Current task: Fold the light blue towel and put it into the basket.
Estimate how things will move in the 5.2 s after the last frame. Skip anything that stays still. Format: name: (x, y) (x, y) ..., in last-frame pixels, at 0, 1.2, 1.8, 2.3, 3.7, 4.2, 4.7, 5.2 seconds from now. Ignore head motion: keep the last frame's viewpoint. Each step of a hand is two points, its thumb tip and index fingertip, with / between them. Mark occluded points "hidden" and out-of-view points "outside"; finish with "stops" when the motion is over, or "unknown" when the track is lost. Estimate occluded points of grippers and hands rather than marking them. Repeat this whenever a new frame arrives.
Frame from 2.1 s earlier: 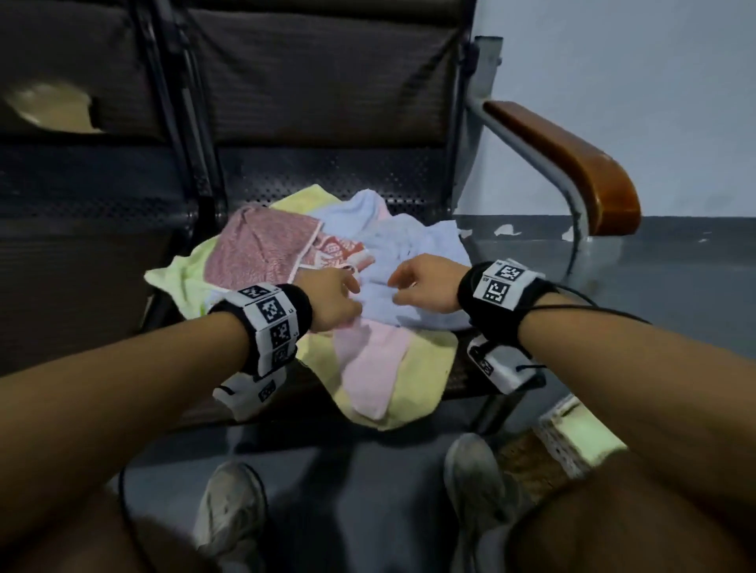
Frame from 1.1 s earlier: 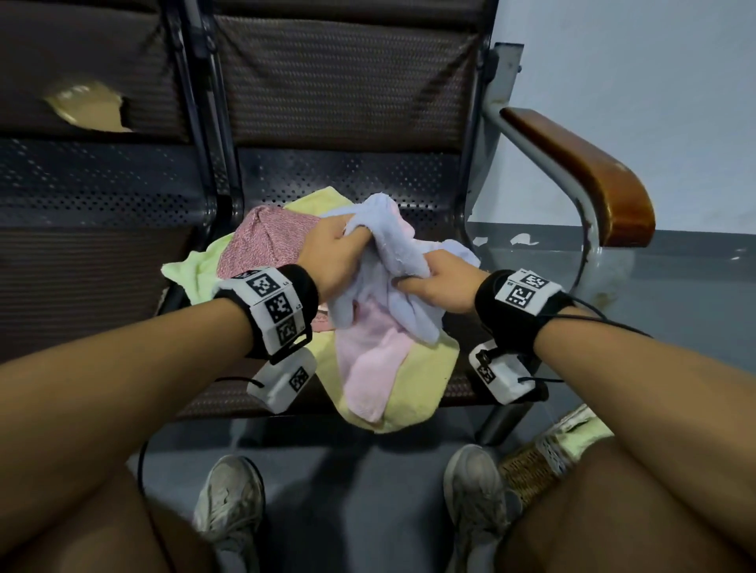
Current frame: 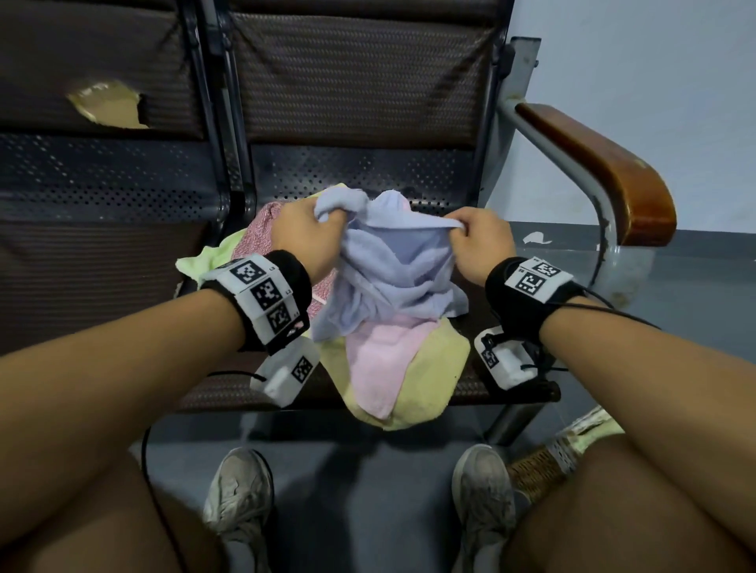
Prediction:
plain light blue towel: (390, 269) (353, 263) (351, 267) (344, 269) (353, 256) (382, 183) (396, 222) (410, 243)
left hand: (340, 206)/(339, 231) (249, 188)/(268, 197) (257, 228)/(267, 212) (237, 215)/(250, 208) (267, 198)/(265, 196) (221, 4)/(231, 42) (385, 23)/(381, 81) (396, 115)/(408, 125)
right hand: (459, 225)/(439, 222) (441, 268)/(414, 267) (454, 239)/(454, 258) (420, 251)/(423, 267) (485, 233)/(465, 247) (508, 78)/(547, 118) (446, 55)/(434, 84) (449, 104)/(413, 107)

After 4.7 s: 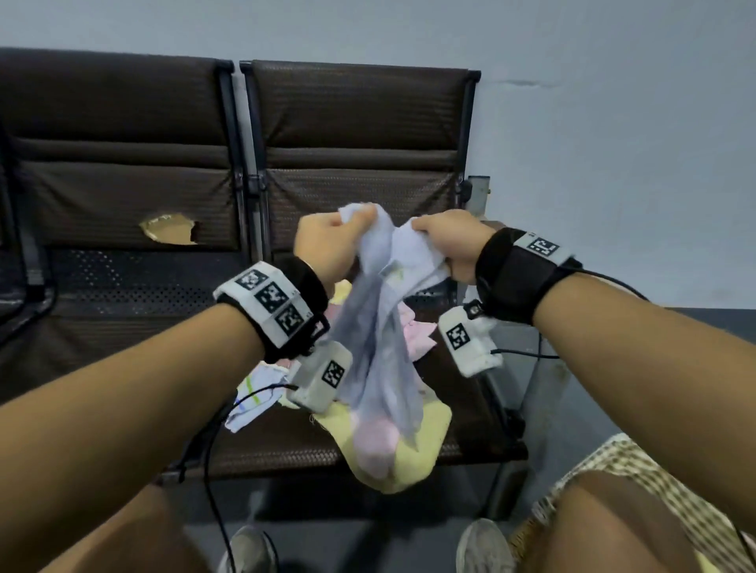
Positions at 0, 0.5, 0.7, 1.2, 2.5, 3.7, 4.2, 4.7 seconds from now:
plain light blue towel: (384, 319) (396, 332) (413, 333) (403, 228) (385, 369) (393, 372) (389, 365) (478, 381)
left hand: (372, 211)/(371, 238) (380, 258)/(389, 257) (389, 249)/(387, 234) (365, 202)/(366, 196) (367, 365)/(369, 358) (369, 356)/(358, 371) (384, 322)/(379, 309) (471, 408)/(468, 392)
right hand: (409, 222)/(404, 234) (411, 250)/(392, 249) (418, 269)/(423, 265) (443, 205)/(430, 210) (404, 364)/(407, 363) (423, 365)/(420, 360) (386, 340)/(387, 334) (506, 341)/(503, 341)

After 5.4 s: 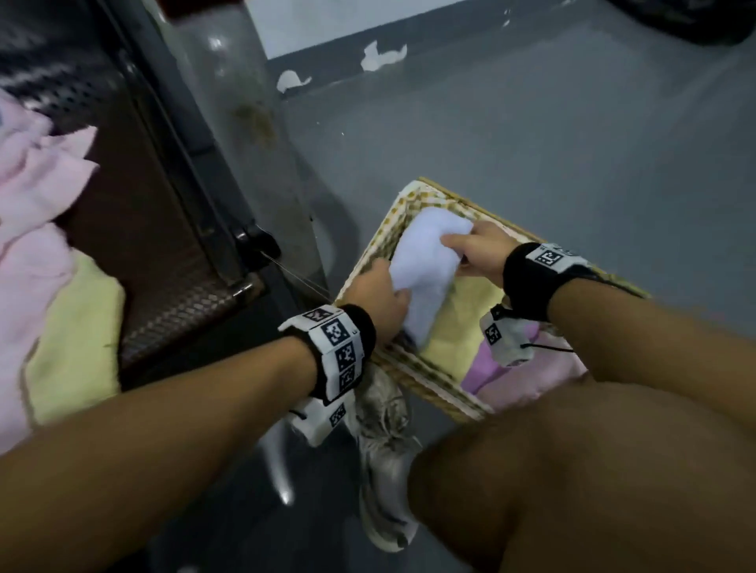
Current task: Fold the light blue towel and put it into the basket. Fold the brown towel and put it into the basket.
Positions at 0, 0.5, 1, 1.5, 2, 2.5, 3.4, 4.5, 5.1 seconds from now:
plain light blue towel: (425, 269) (419, 277) (337, 280) stops
left hand: (405, 286)/(390, 274) (395, 285)/(387, 276) (62, 228)/(77, 238) outside outside outside outside outside outside
right hand: (444, 240)/(441, 238) (422, 233)/(434, 221) (96, 205)/(103, 223) outside outside outside outside outside outside

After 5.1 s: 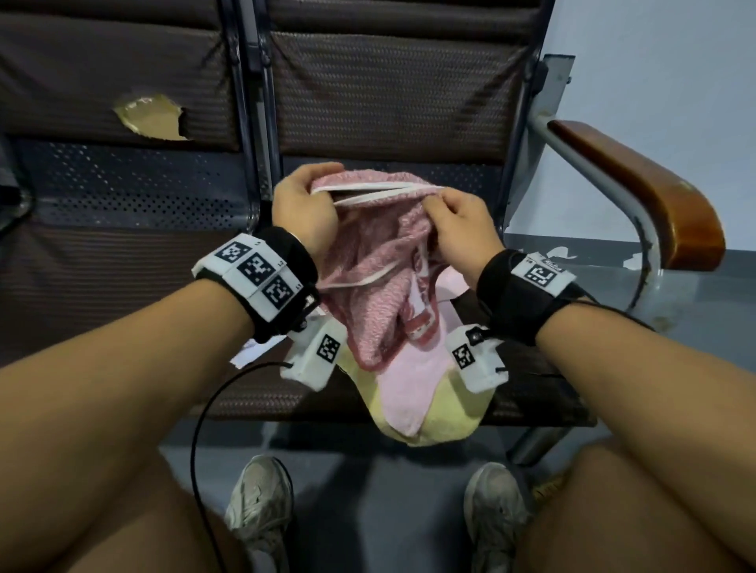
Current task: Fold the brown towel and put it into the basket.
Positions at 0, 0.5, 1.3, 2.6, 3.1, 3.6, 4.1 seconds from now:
reddish-brown speckled towel: (378, 266) (370, 279) (385, 289) (398, 270) (418, 203) (424, 214) (454, 229)
left hand: (317, 208)/(343, 174) (300, 203)/(313, 181) (298, 220)/(315, 196) (325, 209)/(314, 213) (292, 21)/(291, 62) (321, 53)/(331, 91) (426, 119)/(443, 113)
right hand: (426, 199)/(429, 230) (430, 251)/(432, 270) (458, 277)/(466, 292) (518, 244)/(491, 244) (523, 112)/(542, 155) (524, 75)/(528, 129) (496, 155)/(503, 139)

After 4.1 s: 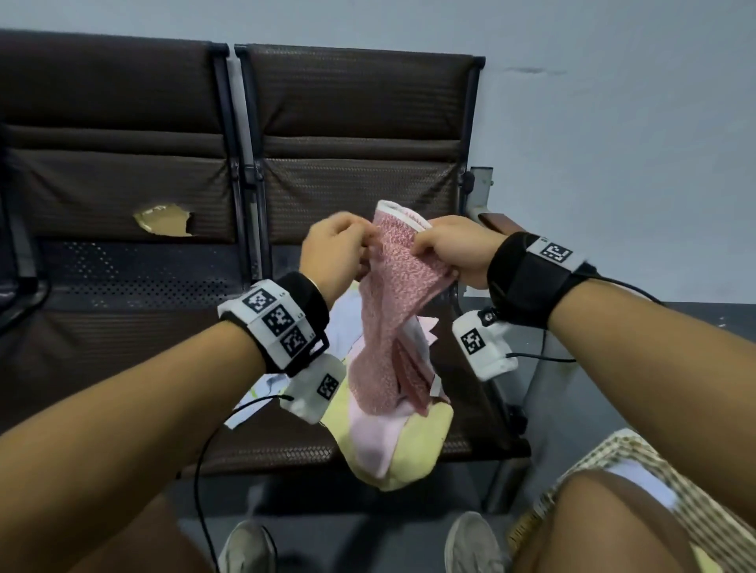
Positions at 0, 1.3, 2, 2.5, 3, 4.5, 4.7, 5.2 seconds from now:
reddish-brown speckled towel: (396, 305) (382, 391) (375, 359) (374, 357) (375, 380) (574, 411) (676, 492) outside
left hand: (367, 238)/(378, 234) (340, 410)/(351, 404) (352, 348)/(332, 327) (349, 386)/(354, 355) (346, 355)/(336, 363) (540, 437)/(539, 426) (650, 510)/(623, 488) outside/(627, 554)
right hand: (415, 257)/(416, 249) (414, 395)/(419, 397) (401, 336)/(408, 323) (397, 377)/(396, 369) (394, 370)/(401, 372) (595, 375)/(583, 375) (692, 463)/(691, 469) (687, 554)/(694, 564)

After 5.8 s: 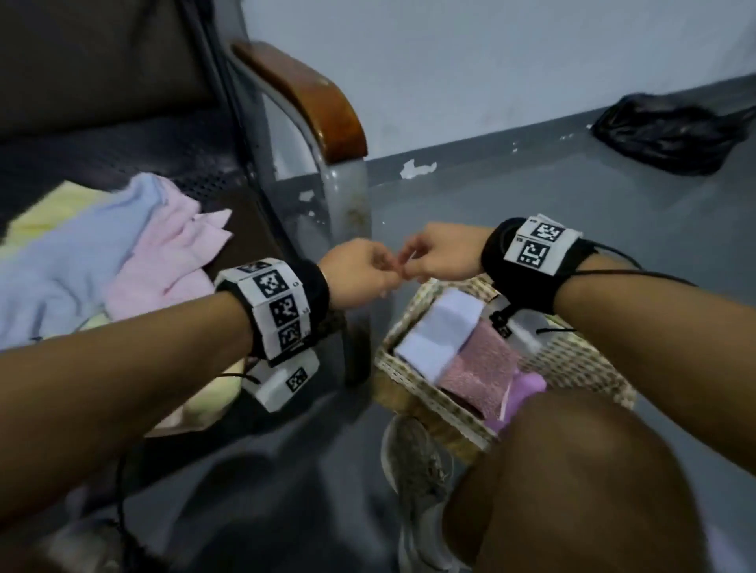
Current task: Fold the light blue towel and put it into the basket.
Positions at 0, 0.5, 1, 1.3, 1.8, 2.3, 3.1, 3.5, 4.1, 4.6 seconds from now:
light blue towel with stripes: (77, 260) (77, 260) (77, 260) (69, 263) (73, 285) (133, 277) (136, 269) (119, 276) (107, 261) (112, 252)
left hand: (402, 282)/(402, 283) (79, 308)/(85, 298) (39, 350)/(27, 333) (21, 331)/(18, 338) outside outside outside outside outside outside
right hand: (400, 272)/(399, 277) (84, 269)/(87, 274) (115, 303)/(113, 306) (82, 292)/(76, 286) (73, 240)/(44, 241) (88, 234)/(84, 198) (122, 209)/(136, 211) (55, 197)/(32, 180) (63, 219)/(65, 242) (128, 206)/(129, 216)

